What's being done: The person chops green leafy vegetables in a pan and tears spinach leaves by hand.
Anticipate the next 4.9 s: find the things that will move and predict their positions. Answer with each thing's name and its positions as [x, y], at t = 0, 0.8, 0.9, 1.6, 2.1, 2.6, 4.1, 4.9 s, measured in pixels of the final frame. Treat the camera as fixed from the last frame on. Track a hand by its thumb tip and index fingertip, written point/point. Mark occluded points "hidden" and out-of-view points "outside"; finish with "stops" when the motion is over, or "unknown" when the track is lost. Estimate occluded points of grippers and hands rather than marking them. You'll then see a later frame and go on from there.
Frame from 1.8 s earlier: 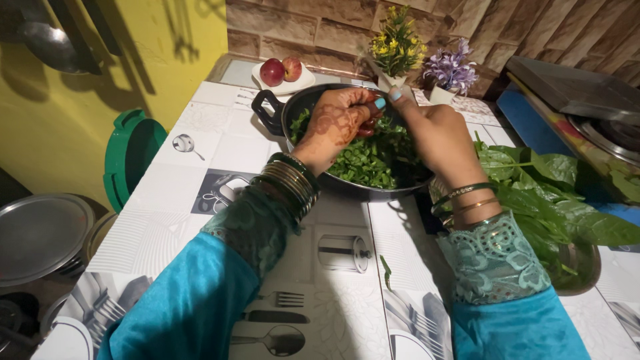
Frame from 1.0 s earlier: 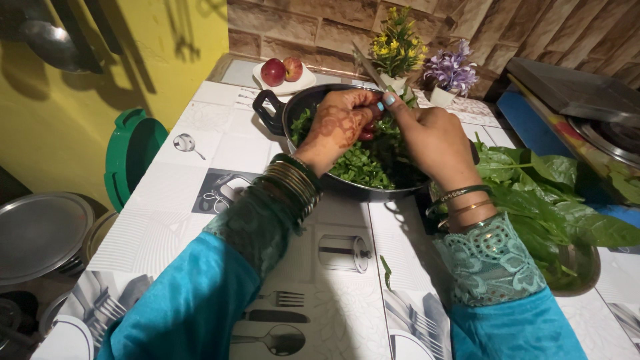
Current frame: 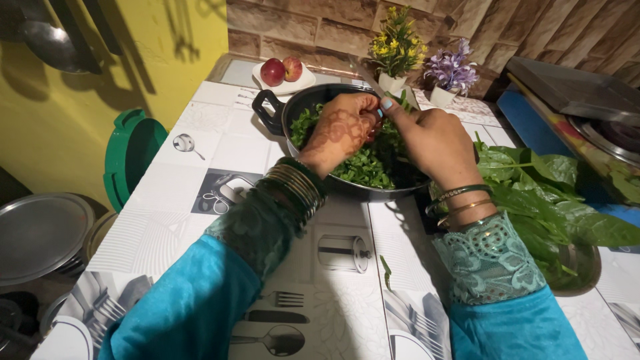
kitchen knife with dark handle: [384, 96] [391, 90] [391, 90] [383, 99] [386, 97] [397, 100] [407, 147] [407, 147]
bunch of whole spinach leaves: hidden hidden hidden hidden hidden hidden [534, 155] [521, 117]
left hand: [377, 113]/[387, 117] [386, 120]/[401, 117] [381, 126]/[397, 114] [377, 119]/[388, 118] [376, 115]/[389, 109] [365, 109]/[369, 104] [394, 130]/[401, 106] [498, 100]/[494, 105]
right hand: [387, 102]/[415, 148] [392, 102]/[411, 143] [396, 101]/[414, 145] [390, 105]/[413, 148] [388, 106]/[404, 133] [406, 110]/[429, 145] [569, 129]/[571, 128] [562, 149]/[562, 136]

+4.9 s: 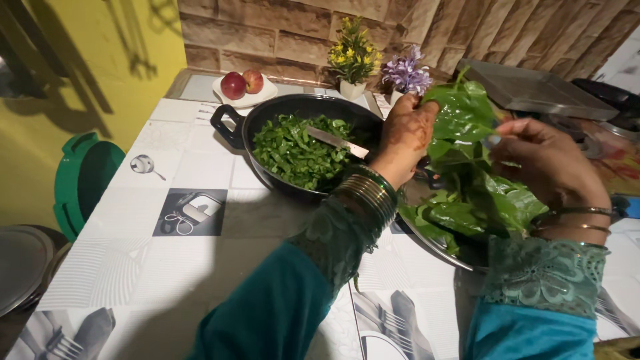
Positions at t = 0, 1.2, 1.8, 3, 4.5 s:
bunch of whole spinach leaves: [459, 118] [471, 136] [458, 146] [440, 148] [466, 145]
left hand: [436, 103]/[435, 107] [433, 114]/[441, 102] [445, 119]/[453, 111] [425, 107]/[433, 104] [434, 103]/[442, 100]
right hand: [496, 145]/[496, 134] [533, 117]/[532, 109] [474, 131]/[470, 119] [471, 177]/[468, 176] [524, 124]/[522, 120]

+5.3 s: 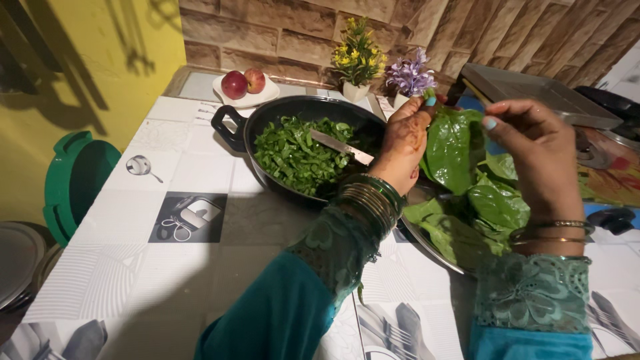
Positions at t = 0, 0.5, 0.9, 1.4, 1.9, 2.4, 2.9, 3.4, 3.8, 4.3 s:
bunch of whole spinach leaves: [454, 148] [461, 142] [460, 141] [459, 132] [472, 136] [470, 144] [481, 139] [476, 135] [458, 122] [463, 123]
left hand: [427, 111]/[441, 99] [421, 110]/[427, 99] [426, 113]/[429, 94] [435, 105]/[439, 89] [454, 114]/[463, 100] [456, 121]/[468, 101] [476, 130]/[465, 114] [467, 121]/[459, 113] [456, 119]/[451, 116] [459, 123]/[461, 119]
right hand: [491, 121]/[493, 110] [495, 121]/[504, 113] [522, 126]/[501, 106] [482, 124]/[478, 118] [499, 124]/[491, 118] [490, 127]/[491, 116] [494, 120]/[498, 112] [488, 122]/[501, 106] [479, 125]/[478, 112] [481, 126]/[488, 108]

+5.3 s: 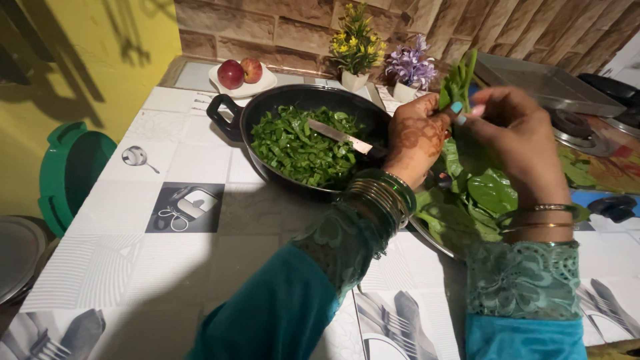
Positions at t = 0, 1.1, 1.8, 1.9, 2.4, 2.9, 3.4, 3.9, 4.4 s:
kitchen knife with dark handle: [362, 146] [359, 144] [386, 88] [380, 86] [365, 89] [357, 90] [353, 87] [345, 94] [357, 93]
bunch of whole spinach leaves: [457, 98] [372, 60] [304, 68] [311, 76] [332, 106] [334, 121] [332, 118] [329, 117] [334, 112]
left hand: [458, 111]/[463, 109] [371, 74]/[378, 67] [285, 88]/[303, 75] [292, 95]/[310, 95] [311, 109]/[331, 108] [315, 138]/[333, 124] [316, 131]/[329, 112] [310, 132]/[323, 115] [315, 136]/[324, 115]
right hand: [473, 118]/[486, 94] [381, 159]/[383, 148] [397, 131]/[393, 127] [395, 116]/[390, 115] [383, 93]/[367, 106] [353, 103]/[360, 132] [356, 98]/[363, 136] [352, 104]/[376, 147] [375, 102]/[377, 141]

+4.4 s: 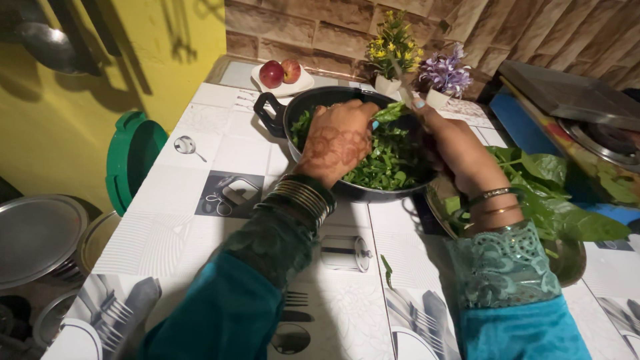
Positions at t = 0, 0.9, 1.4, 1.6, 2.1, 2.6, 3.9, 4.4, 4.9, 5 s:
kitchen knife with dark handle: [409, 96] [430, 89] [409, 96] [408, 95] [408, 96] [400, 98] [401, 99] [397, 99] [390, 102] [403, 96]
left hand: [366, 135]/[376, 116] [375, 130]/[385, 117] [368, 134]/[383, 118] [373, 132]/[380, 123] [371, 133]/[384, 114] [371, 133]/[383, 120] [381, 124]/[390, 120] [375, 128]/[386, 128] [363, 103]/[388, 112] [371, 119]/[379, 104]
right hand: [427, 106]/[426, 143] [430, 97]/[446, 141] [408, 108]/[422, 144] [409, 109]/[429, 149] [405, 110]/[432, 152] [405, 108]/[432, 154] [403, 109]/[435, 155] [395, 114]/[423, 151] [396, 112]/[426, 158] [401, 107]/[430, 154]

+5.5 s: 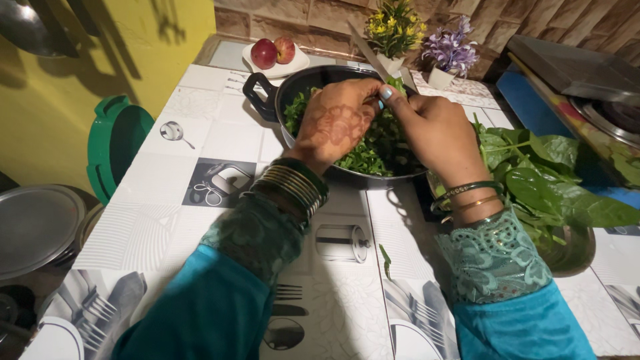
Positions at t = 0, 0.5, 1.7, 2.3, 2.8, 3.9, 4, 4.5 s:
kitchen knife with dark handle: [386, 79] [403, 66] [391, 74] [395, 73] [385, 75] [383, 79] [384, 79] [390, 77]
bunch of whole spinach leaves: [392, 87] hidden [398, 83] [375, 86] [390, 80] [385, 85] [386, 84] [396, 90]
left hand: [341, 111]/[384, 80] [374, 105]/[395, 91] [372, 113]/[392, 103] [358, 88]/[372, 85] [377, 91]/[389, 108] [377, 96]/[391, 88] [367, 109]/[372, 98] [378, 108]/[395, 107]
right hand: [388, 92]/[416, 136] [400, 86]/[426, 135] [392, 95]/[415, 130] [397, 87]/[425, 141] [391, 90]/[411, 132] [388, 89]/[417, 140] [391, 91]/[419, 141] [389, 97]/[411, 129]

